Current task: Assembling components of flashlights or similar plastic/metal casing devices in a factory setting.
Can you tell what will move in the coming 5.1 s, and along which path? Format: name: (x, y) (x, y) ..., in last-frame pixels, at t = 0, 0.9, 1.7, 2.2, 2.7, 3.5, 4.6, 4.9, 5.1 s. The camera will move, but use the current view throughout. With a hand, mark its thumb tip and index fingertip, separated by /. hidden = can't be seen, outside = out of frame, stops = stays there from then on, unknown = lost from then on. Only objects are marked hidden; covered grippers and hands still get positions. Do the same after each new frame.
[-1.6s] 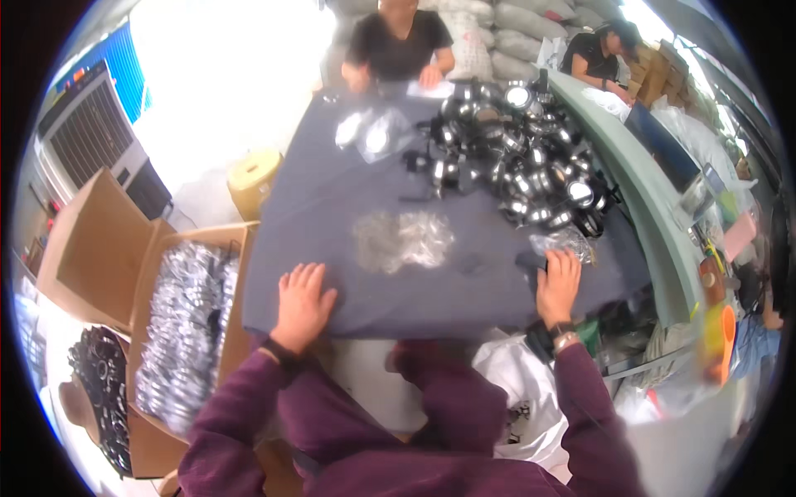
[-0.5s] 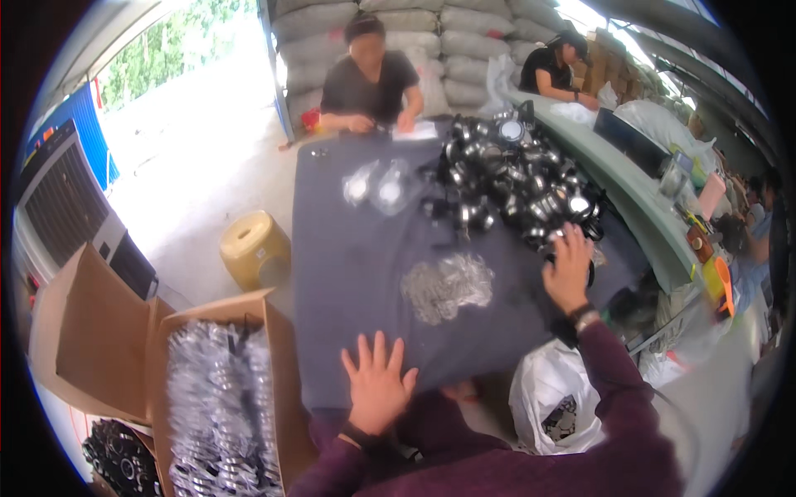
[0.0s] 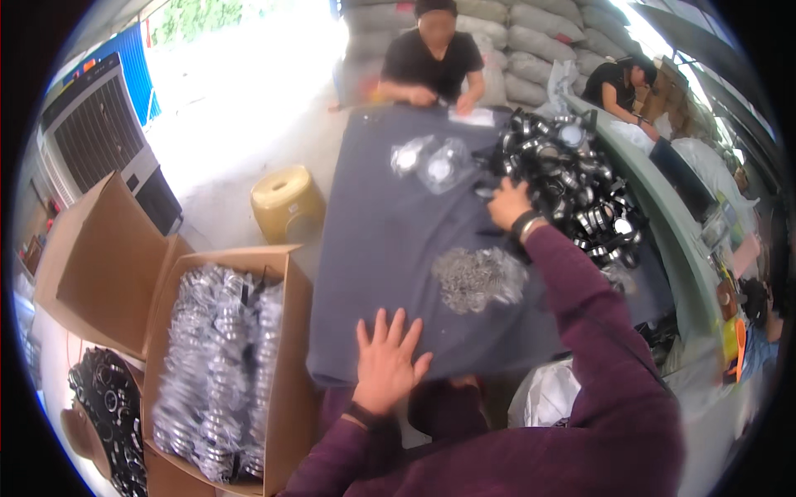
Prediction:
black ring handle with steel band: (488, 193) (481, 212) stops
left hand: (427, 354)/(417, 321) (422, 349)/(412, 318) outside/(225, 496) outside outside outside outside outside outside
right hand: (495, 213)/(496, 209) (431, 278)/(447, 249) (491, 345)/(483, 351) (520, 300)/(502, 305) (508, 308)/(498, 302) (524, 311)/(511, 307) stops

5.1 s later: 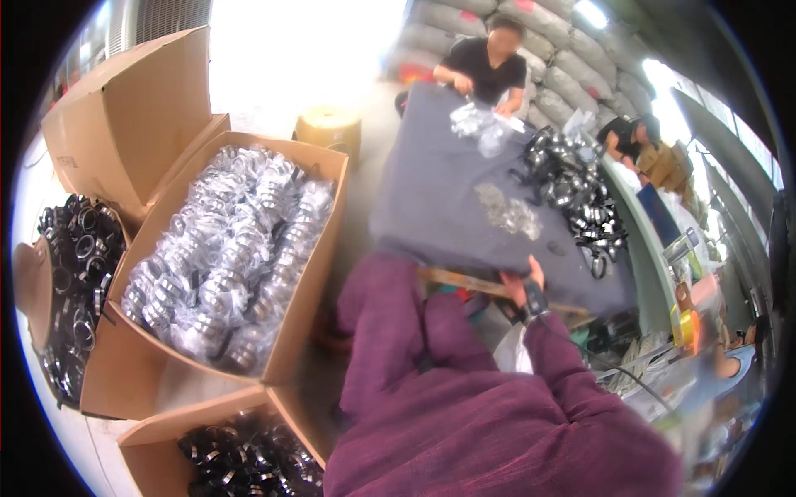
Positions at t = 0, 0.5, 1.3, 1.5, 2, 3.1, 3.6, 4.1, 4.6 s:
black ring handle with steel rim: hidden hidden hidden hidden hidden hidden (471, 159) (511, 192) (480, 217)
bunch of black ring handles: hidden hidden hidden outside (145, 428) (457, 154) (458, 156) (473, 159) (473, 159)
left hand: (289, 459)/(261, 461) (282, 454)/(256, 447) (282, 490)/(265, 482) outside (179, 436)/(162, 419) (469, 164)/(460, 152) (465, 168)/(457, 139) (500, 224)/(490, 187) (476, 237)/(477, 207)
right hand: (532, 256)/(520, 254) (530, 256)/(518, 255) (537, 262)/(526, 261) (523, 252)/(509, 256) (525, 266)/(514, 263) (527, 209)/(526, 202) (484, 172)/(483, 167) (517, 204)/(512, 220) (533, 283)/(533, 283)

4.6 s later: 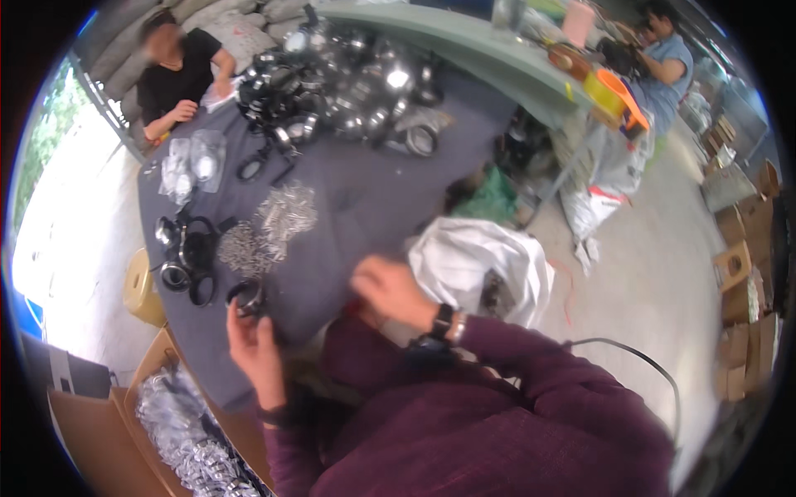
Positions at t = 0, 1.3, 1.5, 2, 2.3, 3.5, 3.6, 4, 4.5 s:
black ring handle with steel rim: (246, 299) (278, 266) (252, 297) (242, 306) (241, 310) (234, 321) (232, 326) (235, 325) (237, 321)
white woven sack: (483, 276) (556, 265) (513, 280) (513, 261) (520, 258) (493, 281) stops
left hand: (264, 320)/(234, 299) (293, 296)/(264, 271) (261, 321)/(235, 304) (246, 330)/(222, 314) (242, 332)/(219, 317) (245, 341)/(224, 338) (241, 344)/(223, 341) (241, 350)/(223, 337) (242, 342)/(221, 331)
right hand: (357, 281)/(361, 275) (362, 284)/(378, 281) (436, 256)/(446, 256) (498, 252)/(496, 251) (500, 245)/(500, 244) unknown

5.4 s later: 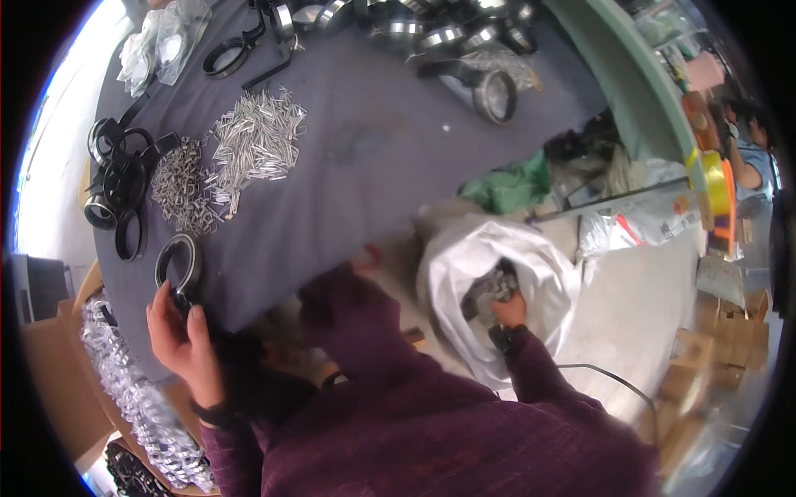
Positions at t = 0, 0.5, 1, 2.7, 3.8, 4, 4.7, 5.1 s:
black ring handle with steel rim: (179, 266) (183, 265) (182, 262) (144, 271) (170, 276) (161, 268) (165, 275) (172, 280)
handful of shiny metal lids: (490, 291) (539, 267) (400, 108) (337, 88) (382, 116) stops
round metal lid with tab: hidden hidden hidden hidden (306, 118) (298, 215) (156, 275) (159, 289)
left hand: (190, 307)/(170, 282) (201, 288)/(179, 272) (206, 283)/(181, 270) (155, 292)/(144, 280) (186, 301)/(159, 268) (181, 294)/(154, 263) (186, 297)/(141, 267) (191, 296)/(150, 265)
right hand: (490, 303)/(508, 287) (537, 282)/(547, 253) (403, 90)/(395, 93) (388, 66)/(392, 66) (347, 90)/(347, 84) (338, 209)/(343, 161) (177, 271)/(173, 265) (173, 284)/(168, 281)

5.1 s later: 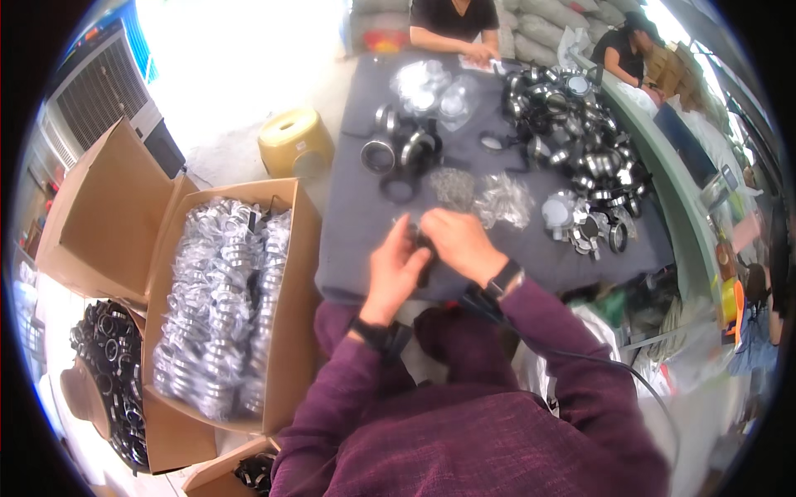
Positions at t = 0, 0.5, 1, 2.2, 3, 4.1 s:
left hand: (423, 252)/(405, 215) (423, 250)/(415, 222) (420, 248)/(417, 226) (410, 238)/(414, 226) stops
right hand: (432, 234)/(431, 230) (429, 245)/(428, 237) (504, 212)/(503, 208) (471, 219)/(472, 214) (445, 226)/(443, 223) (424, 240)/(426, 234)

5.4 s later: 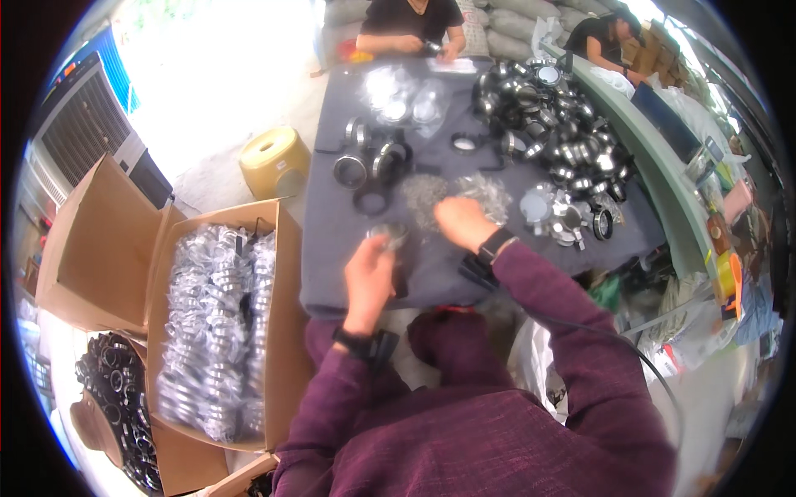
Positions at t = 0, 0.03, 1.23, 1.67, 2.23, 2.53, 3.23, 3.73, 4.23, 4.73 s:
black ring handle with steel rim: (388, 239) (387, 239) (387, 239) (388, 236) (382, 236) (381, 236) (390, 241) (371, 248) (378, 246) (382, 245)
round metal lid with tab: (388, 235) (387, 235) (385, 235) (386, 233) (380, 234) (379, 234) (388, 238) (370, 244) (378, 242) (383, 241)
left hand: (389, 252)/(390, 240) (389, 252)/(390, 241) (386, 251)/(387, 240) (385, 250)/(387, 240) (376, 247)/(378, 234) (377, 247)/(379, 234) (377, 246)/(378, 235) (359, 254)/(360, 249) stops
right hand: (446, 221)/(449, 220) (446, 221)/(449, 221) (406, 246)/(403, 236) (400, 241)/(401, 229) (395, 244)/(397, 233) (394, 245)/(397, 233) (390, 246)/(399, 236) (372, 257)/(388, 246) (394, 256)/(402, 246) (539, 233)/(535, 231)

